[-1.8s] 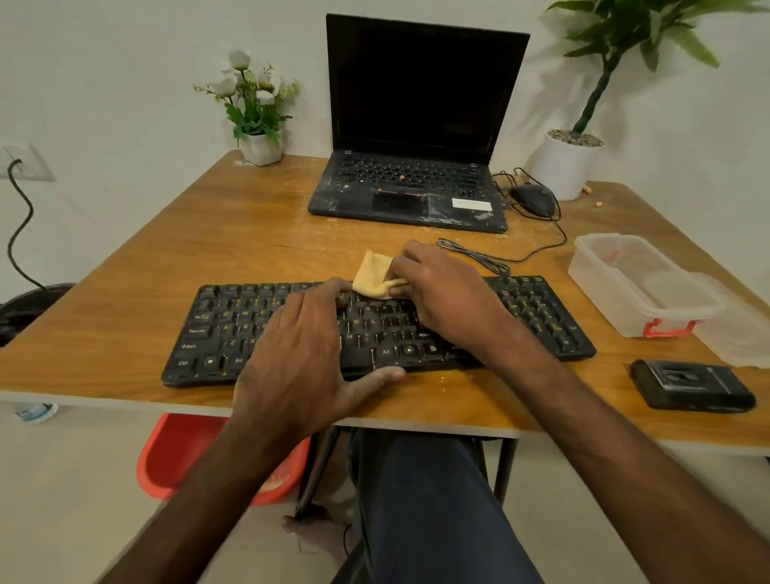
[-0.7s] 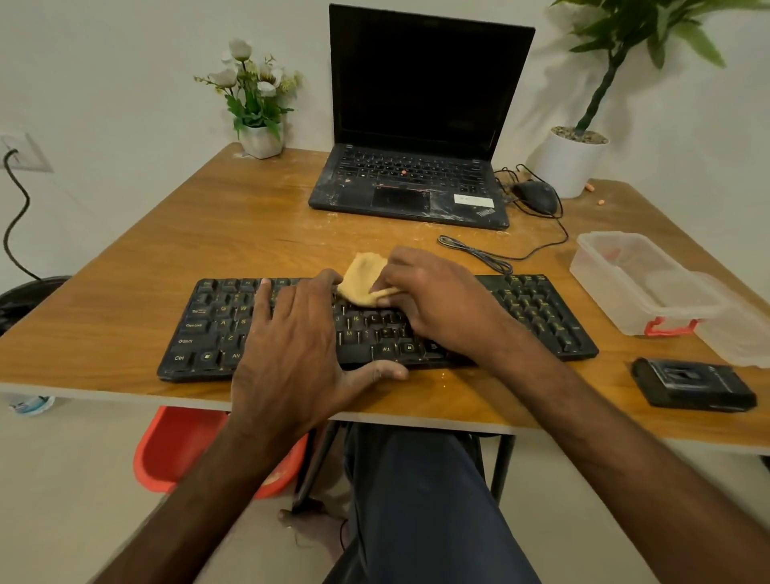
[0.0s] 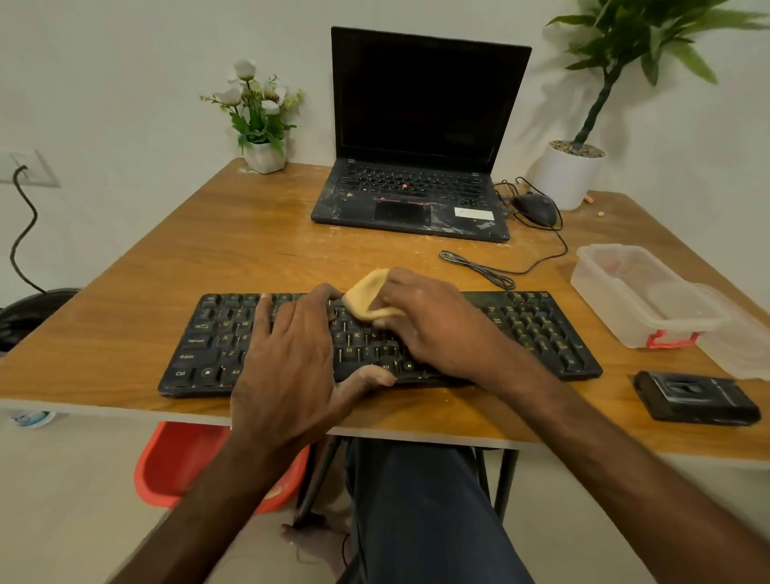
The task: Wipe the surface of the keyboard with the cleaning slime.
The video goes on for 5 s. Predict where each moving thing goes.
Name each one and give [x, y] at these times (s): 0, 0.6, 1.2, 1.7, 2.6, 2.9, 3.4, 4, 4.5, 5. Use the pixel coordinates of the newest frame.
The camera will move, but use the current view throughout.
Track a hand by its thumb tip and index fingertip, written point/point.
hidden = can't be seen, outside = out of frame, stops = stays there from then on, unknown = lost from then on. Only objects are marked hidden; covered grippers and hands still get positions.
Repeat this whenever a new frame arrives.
yellow cleaning cloth: [369, 296] [362, 290] [376, 281] [367, 280] [377, 285] [397, 274] [383, 275] [391, 279] [386, 280] [401, 278]
black external keyboard: [380, 340] [380, 340] [380, 340] [380, 340] [380, 340] [414, 327] [412, 326] [410, 331] stops
left hand: [394, 358]/[335, 302] [390, 350]/[329, 303] [387, 345]/[328, 301] [386, 347]/[327, 309] [338, 347]/[289, 286] [285, 393]/[253, 273] [290, 393]/[255, 277] [291, 395]/[259, 285] stops
right hand: [376, 320]/[370, 306] [368, 305]/[365, 290] [378, 289]/[378, 275] [362, 291]/[363, 278] [375, 300]/[376, 277] [396, 284]/[397, 264] [396, 285]/[389, 270] [404, 292]/[402, 273] [398, 287]/[398, 267] [414, 286]/[411, 267]

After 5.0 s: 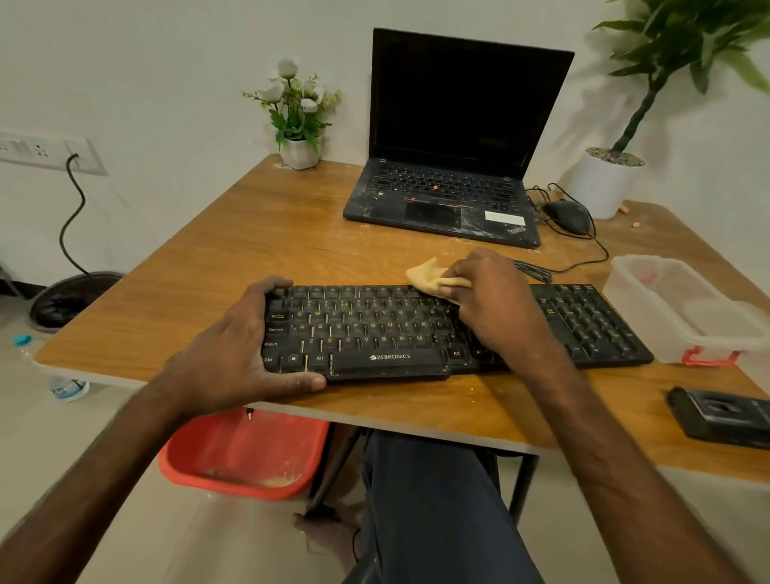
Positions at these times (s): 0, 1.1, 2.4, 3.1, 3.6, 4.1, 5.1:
yellow cleaning cloth: [431, 278] [405, 288] [390, 318] [404, 278] [404, 281] [368, 288] [354, 320]
right hand: [444, 286]/[442, 268] [412, 311]/[403, 291] [408, 351]/[394, 335] [412, 278]/[410, 261] [407, 297]/[408, 280] [373, 310]/[366, 291] [380, 353]/[362, 334]

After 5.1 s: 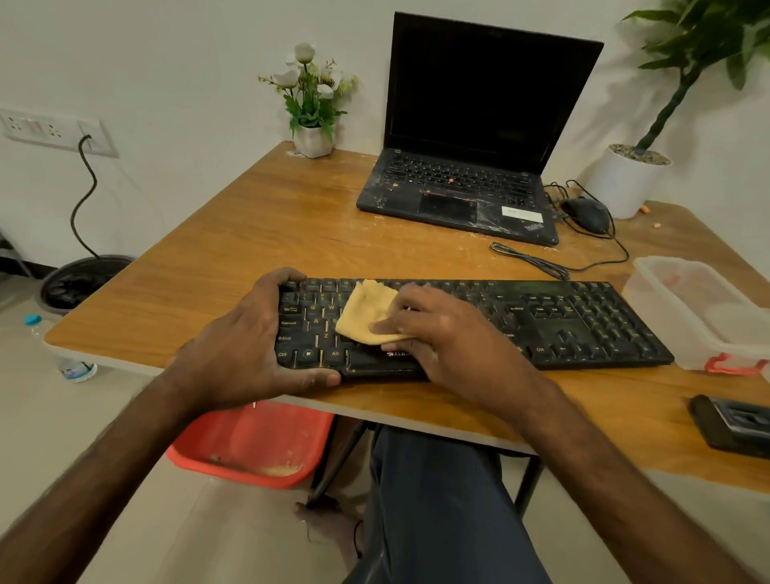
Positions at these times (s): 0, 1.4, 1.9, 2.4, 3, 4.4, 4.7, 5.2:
yellow cleaning cloth: [368, 313] [410, 267] [472, 268] [303, 267] [300, 270] [323, 270] [291, 272] [294, 268]
left hand: [338, 386]/[312, 270] [339, 385]/[310, 273] [340, 386]/[312, 274] [329, 393]/[303, 258] [328, 391]/[302, 256] [327, 388]/[303, 261] [326, 390]/[296, 246] [331, 387]/[298, 248]
right hand: [394, 348]/[375, 328] [403, 283]/[401, 266] [472, 264]/[478, 249] [299, 276]/[298, 262] [310, 287]/[297, 273] [340, 278]/[328, 265] [305, 288]/[291, 274] [311, 280]/[299, 270]

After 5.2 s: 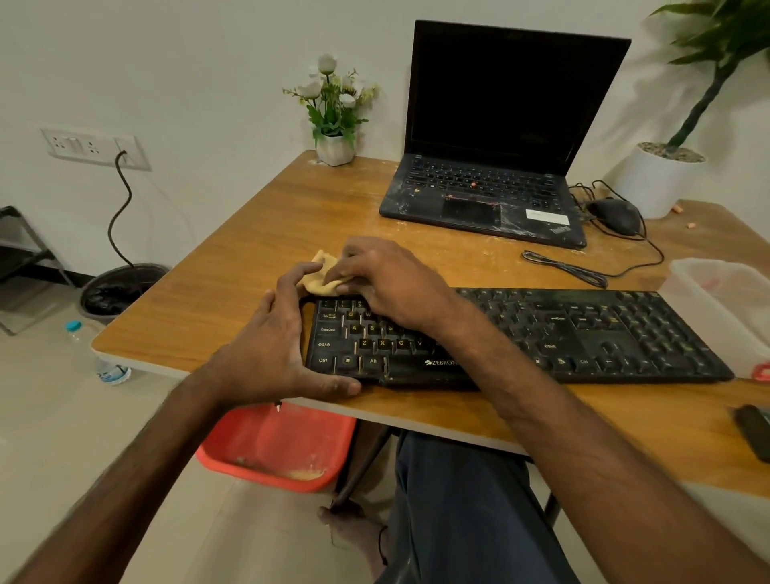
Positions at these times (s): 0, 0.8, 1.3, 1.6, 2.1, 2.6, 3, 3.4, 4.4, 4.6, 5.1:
yellow cleaning cloth: [322, 276] [319, 300] [322, 327] [322, 308] [321, 306] [320, 330] [354, 332] [374, 331] [453, 332] [483, 335] [500, 332]
left hand: [361, 393]/[326, 256] [363, 394]/[324, 245] [361, 395]/[325, 248] [363, 393]/[326, 252] [362, 393]/[330, 257] [357, 393]/[324, 258] [361, 394]/[325, 261] [363, 393]/[330, 265] [359, 395]/[328, 268] [364, 394]/[333, 273] [360, 398]/[335, 279]
right hand: [338, 287]/[327, 277] [334, 318]/[319, 310] [349, 349]/[326, 339] [339, 318]/[322, 306] [341, 313]/[323, 301] [330, 367]/[317, 345] [380, 365]/[361, 345] [400, 370]/[384, 346] [471, 380]/[464, 348] [484, 391]/[483, 357] [503, 386]/[507, 354]

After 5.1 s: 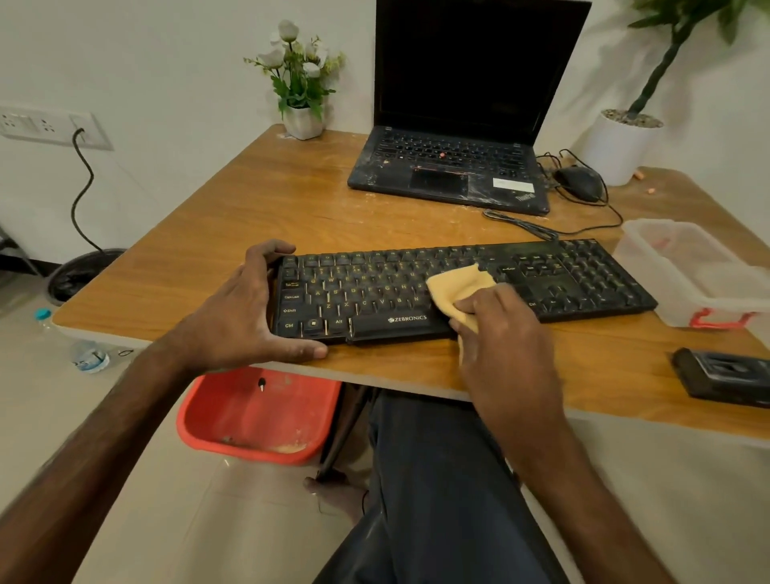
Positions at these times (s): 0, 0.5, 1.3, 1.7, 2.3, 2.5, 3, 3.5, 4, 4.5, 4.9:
yellow cleaning cloth: [458, 293] [460, 294] [473, 266] [384, 274] [369, 273] [284, 270] [335, 275] [327, 274] [273, 291] [276, 292] [419, 248]
left hand: [322, 358]/[297, 247] [319, 360]/[295, 248] [326, 364]/[300, 251] [321, 362]/[295, 249] [326, 360]/[300, 249] [321, 356]/[299, 253] [329, 360]/[299, 244] [325, 358]/[294, 242] [318, 358]/[281, 230] [319, 360]/[285, 229] [322, 358]/[292, 236]
right hand: [463, 343]/[466, 313] [466, 323]/[460, 297] [470, 291]/[479, 264] [397, 293]/[391, 257] [381, 293]/[377, 247] [287, 315]/[281, 282] [343, 296]/[335, 254] [332, 322]/[326, 292] [290, 326]/[273, 310] [301, 338]/[284, 314] [434, 259]/[426, 236]

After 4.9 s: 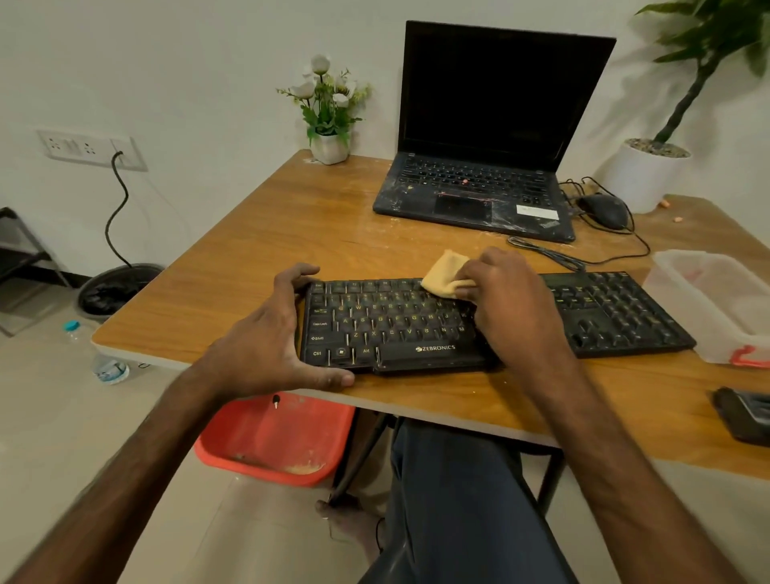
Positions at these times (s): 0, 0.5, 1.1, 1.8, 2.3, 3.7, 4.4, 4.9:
yellow cleaning cloth: [448, 276] [399, 275] [396, 280] [437, 290] [413, 292] [387, 278] [383, 278] [393, 281]
right hand: [463, 287]/[455, 263] [413, 283]/[411, 261] [396, 274]/[390, 260] [430, 306]/[437, 271] [398, 313]/[414, 271] [398, 277]/[386, 260] [382, 291]/[396, 264] [408, 286]/[393, 261]

